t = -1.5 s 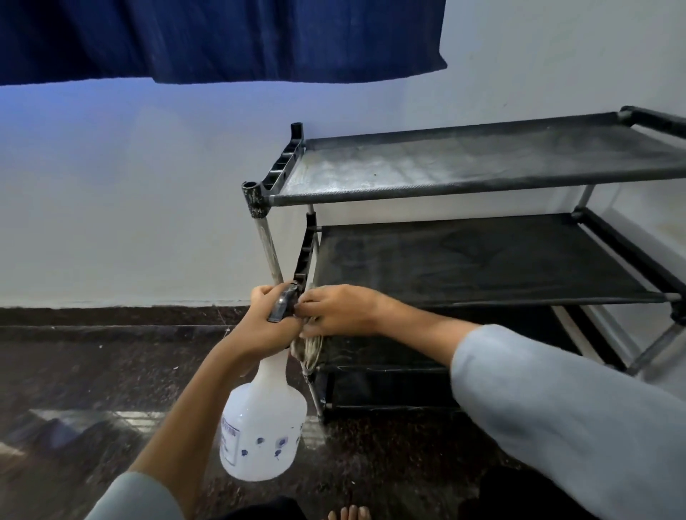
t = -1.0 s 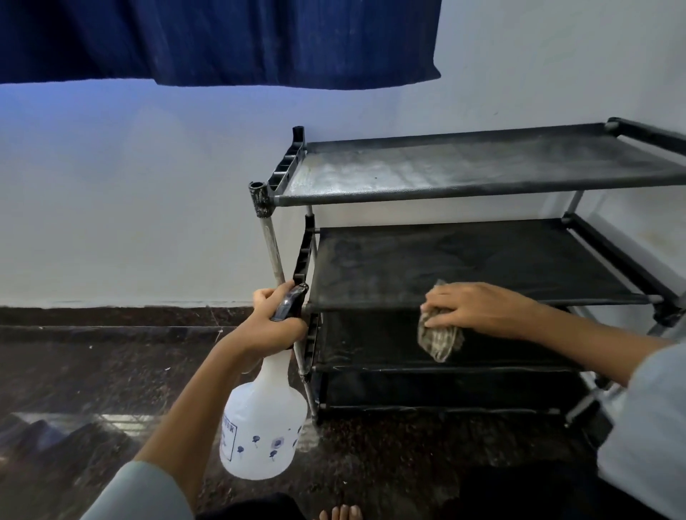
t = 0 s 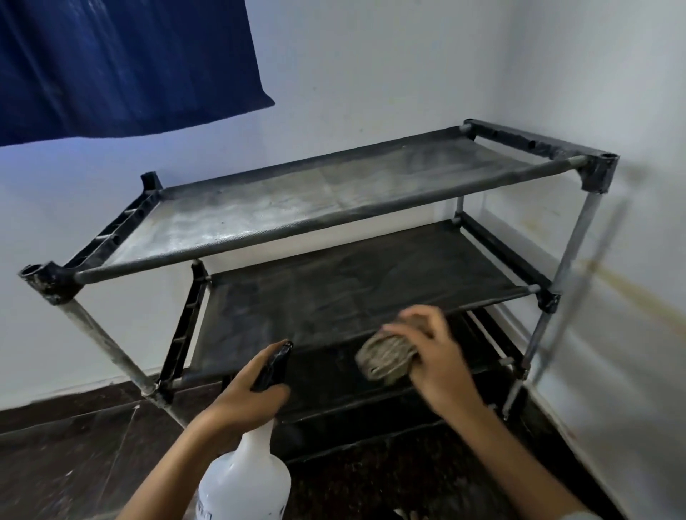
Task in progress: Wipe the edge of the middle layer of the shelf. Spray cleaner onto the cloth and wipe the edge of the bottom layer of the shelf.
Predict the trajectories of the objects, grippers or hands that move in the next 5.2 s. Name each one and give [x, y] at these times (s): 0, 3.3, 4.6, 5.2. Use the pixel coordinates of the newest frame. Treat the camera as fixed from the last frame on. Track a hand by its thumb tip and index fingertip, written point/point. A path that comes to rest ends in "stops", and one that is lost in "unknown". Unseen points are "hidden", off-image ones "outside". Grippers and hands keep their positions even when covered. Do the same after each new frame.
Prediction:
white spray bottle with black trigger: [249, 461] outside outside outside
beige checkered cloth: [387, 356] [305, 362] [358, 369] [396, 348]
left hand: [284, 387]/[292, 340] [241, 440]/[246, 429] [332, 440]/[316, 458] [407, 443]/[362, 478]
right hand: [407, 363]/[385, 332] [320, 336]/[286, 349] [398, 339]/[364, 346] [441, 316]/[397, 317]

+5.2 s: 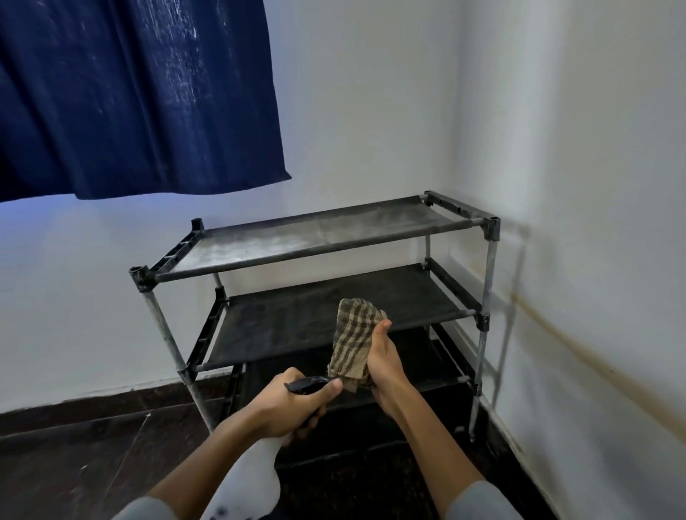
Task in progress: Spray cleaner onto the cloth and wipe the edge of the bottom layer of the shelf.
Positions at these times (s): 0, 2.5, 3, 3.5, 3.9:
white spray bottle with black trigger: [253, 466] hidden [247, 488] [290, 453] [300, 448]
beige checkered cloth: [355, 341] [303, 436] [311, 433] [301, 437] [407, 413]
right hand: [381, 315]/[360, 324] [312, 427]/[298, 433] [315, 428]/[312, 428] [306, 429]/[298, 428] [421, 413]/[400, 403]

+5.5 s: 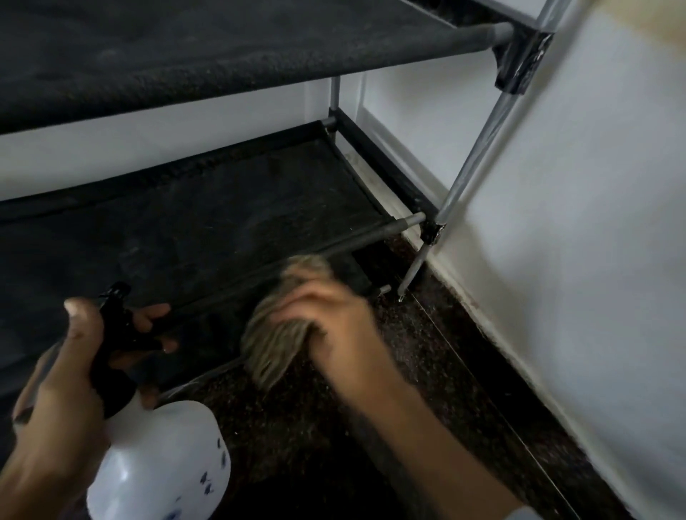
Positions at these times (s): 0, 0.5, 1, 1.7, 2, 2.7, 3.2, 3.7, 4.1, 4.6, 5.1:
white spray bottle with black trigger: hidden hidden outside outside outside outside outside outside outside outside [187, 453]
beige checkered cloth: [279, 327] [278, 382] [175, 437] [169, 446] [160, 453] outside [25, 415] [211, 352] [13, 444] [302, 311] [224, 358]
right hand: [310, 325]/[276, 308] [282, 371]/[281, 353] [166, 484]/[161, 415] [166, 508]/[159, 442] [151, 506]/[153, 441] outside [22, 454]/[28, 402] [216, 378]/[230, 354] [47, 473]/[44, 433] [312, 328]/[317, 315] [241, 372]/[239, 350]

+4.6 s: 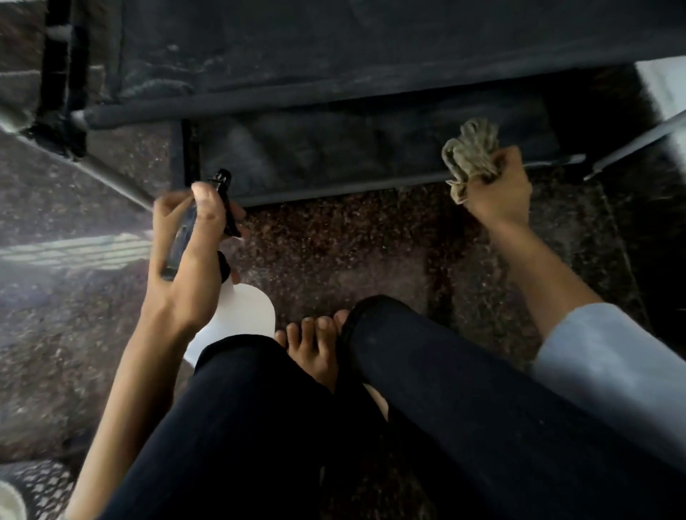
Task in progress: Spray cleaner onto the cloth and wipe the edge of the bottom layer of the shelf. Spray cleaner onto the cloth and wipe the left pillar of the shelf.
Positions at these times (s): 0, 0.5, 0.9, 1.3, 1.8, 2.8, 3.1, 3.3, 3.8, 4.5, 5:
white spray bottle with black trigger: [234, 308] [385, 232] [423, 237] [424, 233] [425, 233] [373, 241] [288, 259] [194, 351] hidden hidden hidden
beige checkered cloth: [472, 157] [388, 177] [551, 149] [449, 168] [560, 151] [406, 179] [353, 194] [401, 196] hidden hidden hidden
left hand: [310, 300]/[319, 329] [381, 96]/[386, 152] [429, 112]/[432, 158] [422, 104]/[429, 152] [441, 98]/[428, 155] [343, 123]/[374, 160] [240, 119]/[288, 181] outside/[194, 208] unknown
right hand: [478, 178]/[486, 166] [400, 195]/[402, 174] [545, 171]/[545, 160] [466, 186]/[464, 176] [546, 170]/[553, 157] [409, 197]/[412, 173] [357, 201]/[343, 191] [428, 150]/[369, 170] unknown

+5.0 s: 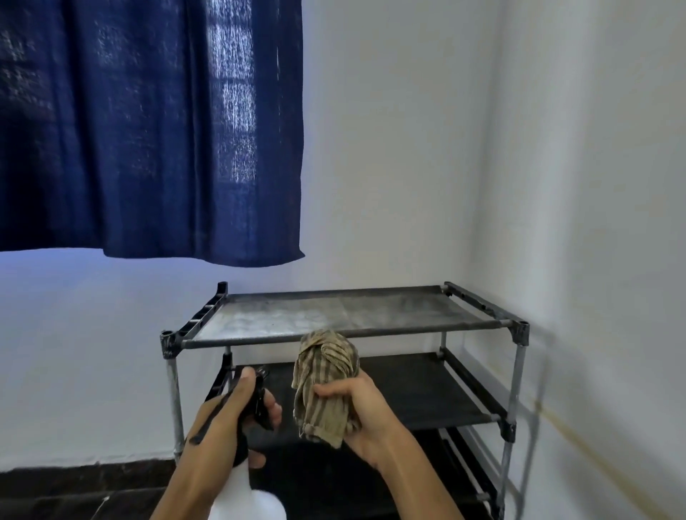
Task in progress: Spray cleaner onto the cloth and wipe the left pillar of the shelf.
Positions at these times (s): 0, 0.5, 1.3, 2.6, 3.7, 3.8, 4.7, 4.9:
white spray bottle with black trigger: [238, 488] [257, 507] [265, 515] outside outside outside outside outside
beige checkered cloth: [325, 384] [329, 394] [336, 387] [354, 375] [305, 398] [293, 399] [139, 347] [142, 388]
left hand: [253, 366]/[277, 412] [287, 369]/[309, 414] [306, 384]/[311, 437] [320, 395]/[315, 447] [212, 412]/[219, 447] [194, 416]/[202, 452] [101, 408]/[116, 436] [94, 404]/[114, 427]
right hand: [311, 400]/[304, 371] [322, 377]/[286, 375] [373, 343]/[318, 357] [397, 339]/[339, 347] [340, 350]/[295, 377] [327, 350]/[289, 379] [167, 361]/[150, 336] [162, 403]/[148, 381]

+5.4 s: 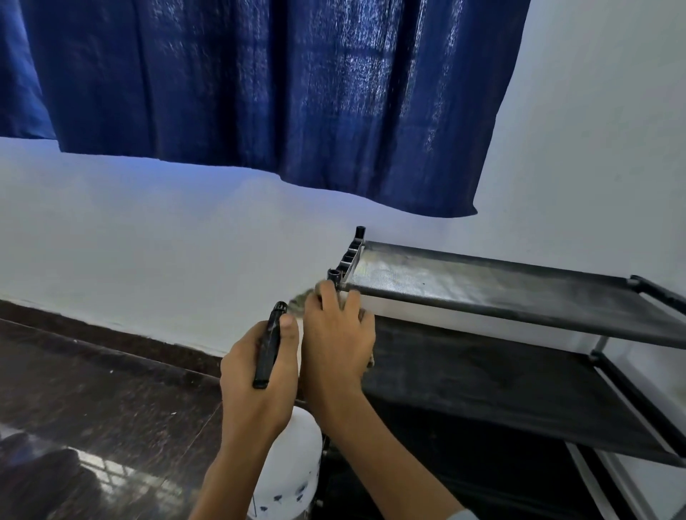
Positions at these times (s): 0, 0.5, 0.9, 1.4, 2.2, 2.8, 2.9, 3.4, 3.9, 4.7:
white spray bottle with black trigger: [294, 440] [275, 432] [279, 431] [297, 432] [294, 436] [288, 442] [289, 446] [305, 443] [305, 445] [276, 485]
beige checkered cloth: [303, 302] [299, 271] [323, 279] [323, 285] [310, 320] [309, 300] [308, 315] [349, 380] [359, 372] [361, 352]
left hand: [287, 320]/[297, 342] [264, 318]/[275, 342] [270, 317]/[279, 343] [289, 320]/[297, 345] [294, 309]/[303, 339] [307, 319]/[314, 347] [311, 319]/[326, 350] [311, 304]/[321, 353] [308, 305]/[317, 356] [303, 340]/[291, 394]
right hand: [310, 321]/[313, 304] [309, 322]/[312, 276] [336, 301]/[331, 266] [336, 301]/[329, 273] [316, 322]/[304, 308] [331, 315]/[316, 291] [327, 335]/[310, 317] [372, 382]/[333, 363] [381, 374]/[345, 353] [386, 363]/[352, 335]

